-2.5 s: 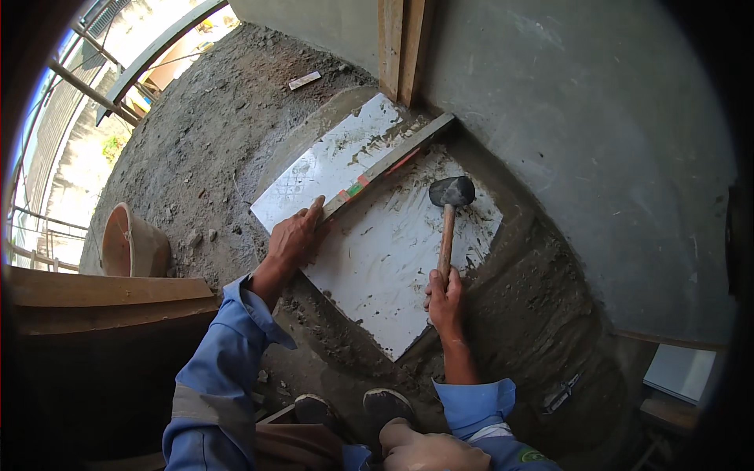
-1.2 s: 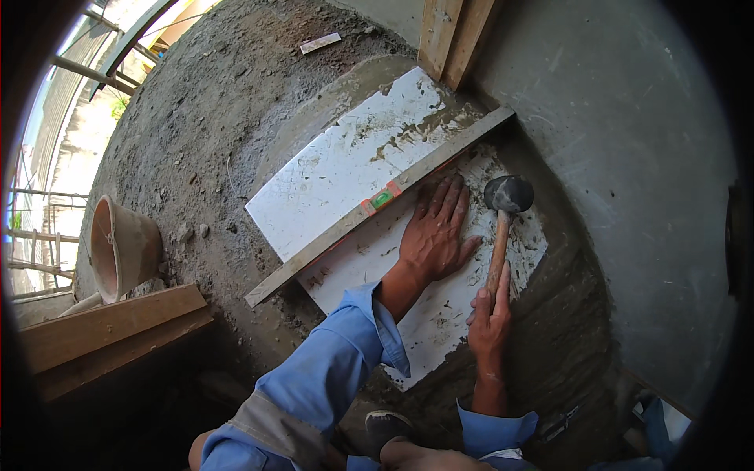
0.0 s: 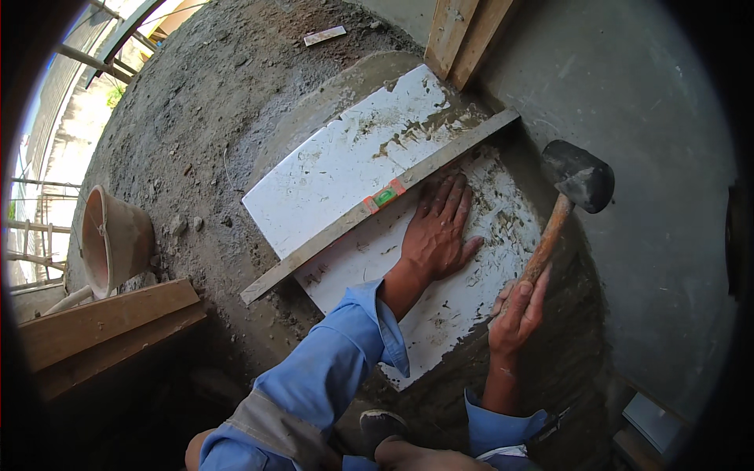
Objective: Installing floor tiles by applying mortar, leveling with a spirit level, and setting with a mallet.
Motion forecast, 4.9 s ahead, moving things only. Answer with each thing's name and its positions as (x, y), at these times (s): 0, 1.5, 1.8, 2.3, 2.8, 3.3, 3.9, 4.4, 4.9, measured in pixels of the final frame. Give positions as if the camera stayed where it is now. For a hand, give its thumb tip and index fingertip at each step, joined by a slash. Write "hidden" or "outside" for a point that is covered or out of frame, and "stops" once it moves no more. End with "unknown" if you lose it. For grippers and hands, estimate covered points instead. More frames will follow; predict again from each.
rubber mallet with wooden handle: (557, 220) (529, 223) (536, 223) (515, 212) (528, 218) (516, 222) (485, 235) (482, 234) (476, 242)
right hand: (525, 282)/(535, 258) (513, 281)/(517, 262) (523, 283)/(531, 269) (508, 264)/(507, 255) (522, 278)/(533, 258) (504, 282)/(518, 267) (478, 291)/(490, 273) (481, 274)/(487, 253) (477, 262)/(487, 242)

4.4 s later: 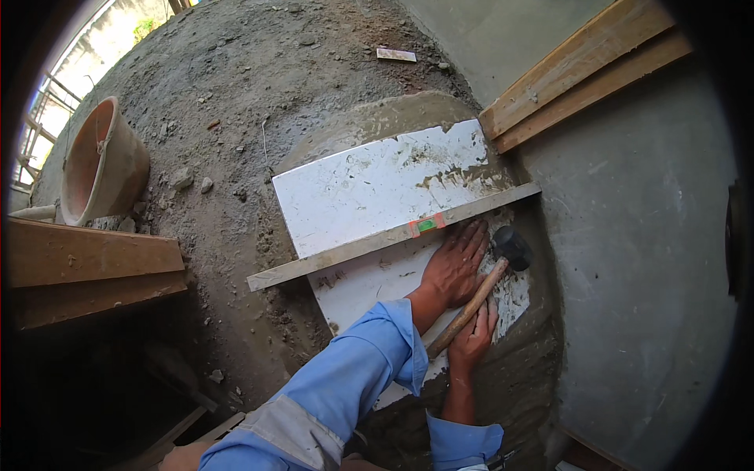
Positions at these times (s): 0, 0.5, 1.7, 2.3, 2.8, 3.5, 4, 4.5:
left hand: (487, 275)/(486, 233) (441, 302)/(455, 268) (352, 440)/(343, 430) (343, 437)/(343, 420) (377, 411)/(362, 397) (372, 394)/(360, 396) stops
right hand: (473, 314)/(480, 298) (472, 303)/(482, 288) (471, 293)/(479, 280) (471, 291)/(479, 277) (472, 293)/(481, 277) (472, 289)/(495, 281) (472, 288)/(502, 287) (474, 287)/(507, 288)

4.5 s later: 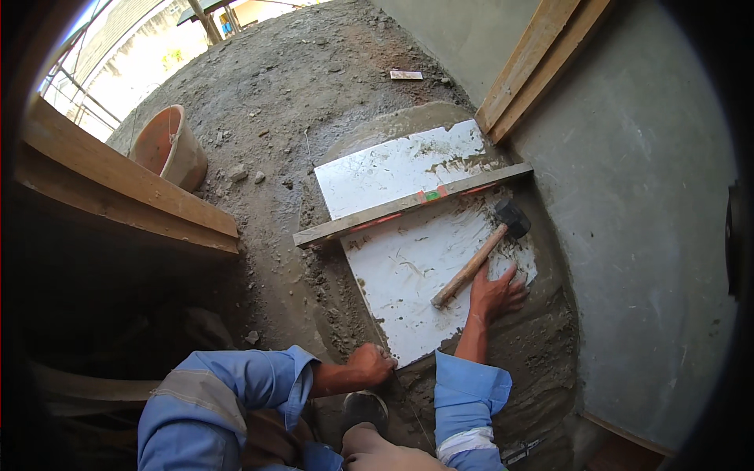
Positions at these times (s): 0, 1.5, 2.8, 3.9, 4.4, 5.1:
rubber mallet with wooden handle: (488, 247) (488, 247) (488, 247) (517, 289) (518, 286) (494, 270)
left hand: (395, 362)/(383, 366) (387, 361)/(377, 367) (396, 361)/(384, 368) (403, 362)/(430, 340) (392, 364)/(416, 357) (394, 365)/(412, 355)
right hand: (485, 263)/(516, 264) (482, 267)/(505, 266) (486, 269)/(507, 263) (505, 288)/(493, 283) (525, 292)/(501, 283) (502, 277)/(475, 276)

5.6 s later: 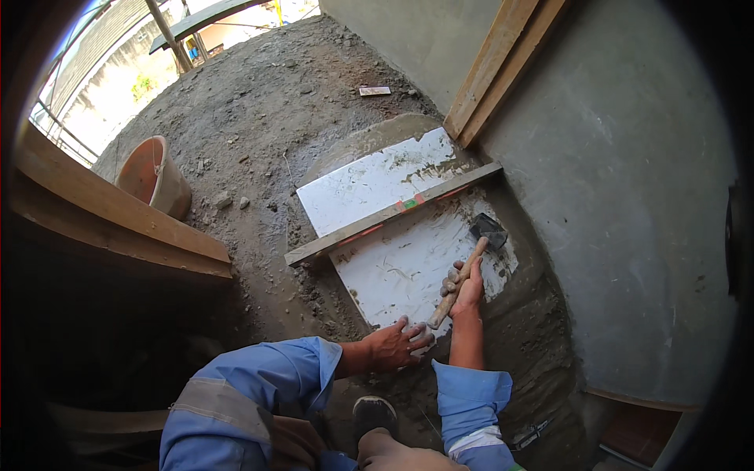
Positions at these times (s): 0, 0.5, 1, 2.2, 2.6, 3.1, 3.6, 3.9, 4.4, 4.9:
rubber mallet with wooden handle: (474, 259) (489, 280) (506, 269) (461, 250) stops
left hand: (403, 365)/(419, 356) (453, 286)/(459, 246) (457, 274)/(459, 239) (326, 193)/(315, 185) (327, 197)/(315, 191) (327, 198)/(317, 184) (323, 196)/(312, 183) (332, 194)/(317, 172) (406, 312)/(418, 275) (422, 297)/(421, 272)
right hand: (483, 258)/(458, 266) (500, 306)/(488, 306) (509, 290)/(496, 291) (470, 285)/(492, 276) (477, 292)/(507, 289) (500, 282)/(512, 290) (497, 281)/(500, 289) (489, 274)/(489, 281) (476, 307)/(478, 303) (525, 424)/(538, 429)

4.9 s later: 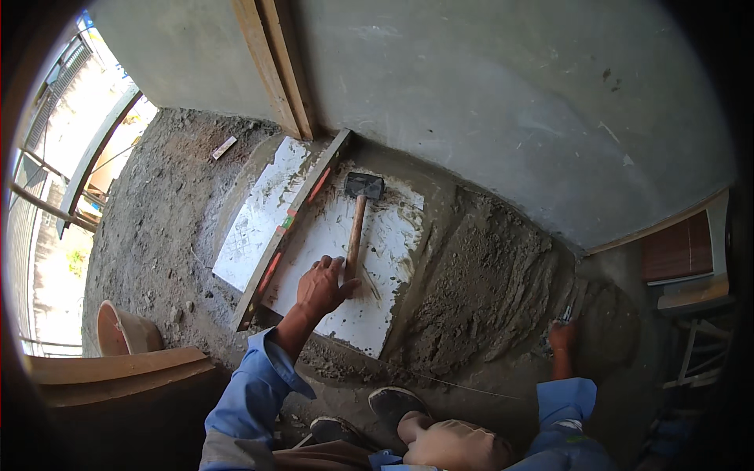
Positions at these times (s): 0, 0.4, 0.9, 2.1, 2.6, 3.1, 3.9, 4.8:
metal spirit level: (286, 224) (286, 224) (268, 225) (251, 220) (263, 214) (277, 212) (276, 232) (276, 232)
flat rectangular steel trowel: (564, 320) (575, 309) (430, 228) (380, 201) (416, 243) (450, 238) (416, 249) (446, 245)
left hand: (356, 284)/(343, 264) (335, 277)/(321, 265) (260, 271)/(247, 277) (246, 278)/(234, 282) (253, 276)/(240, 281) (258, 274)/(245, 279) (246, 243)/(236, 227) (252, 258)/(238, 242)
right hand: (555, 319)/(572, 315) (580, 310)/(577, 312) (446, 236)/(449, 234) (391, 196)/(397, 204) (423, 243)/(420, 247) (449, 237)/(444, 243) (411, 242)/(410, 249) (445, 245)/(441, 249)

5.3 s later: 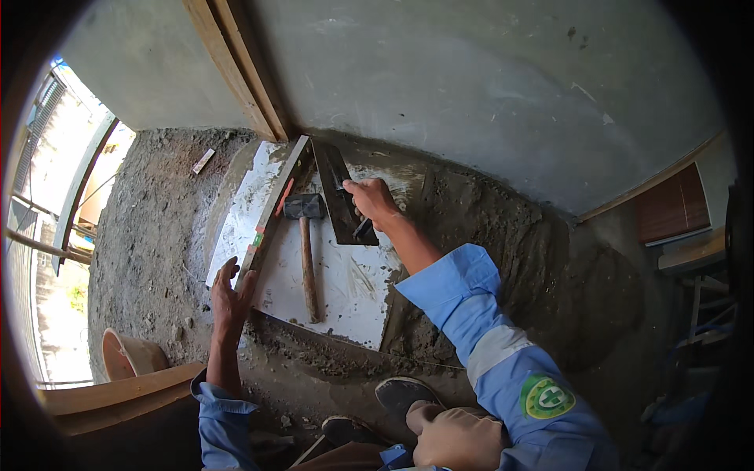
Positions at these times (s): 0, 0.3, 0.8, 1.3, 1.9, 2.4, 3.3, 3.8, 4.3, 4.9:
flat rectangular steel trowel: (343, 195) (387, 198) (430, 222) (457, 218) hidden hidden hidden hidden hidden hidden
left hand: (252, 275)/(234, 260) (248, 283)/(231, 268) (375, 311)/(376, 283) (387, 342)/(393, 330) (390, 338)/(395, 327) (393, 342)/(399, 328) (396, 331)/(401, 320) (407, 325)/(408, 307) (409, 332)/(413, 321) (413, 330)/(418, 318)
right hand: (346, 183)/(353, 201) (398, 190)/(398, 204) (434, 232)/(444, 224) (454, 229)/(466, 215) (413, 184)/(433, 175) (428, 175)/(436, 178) (405, 180)/(418, 178) (376, 181)/(386, 164) (377, 175)/(386, 157) (379, 173)/(388, 154)

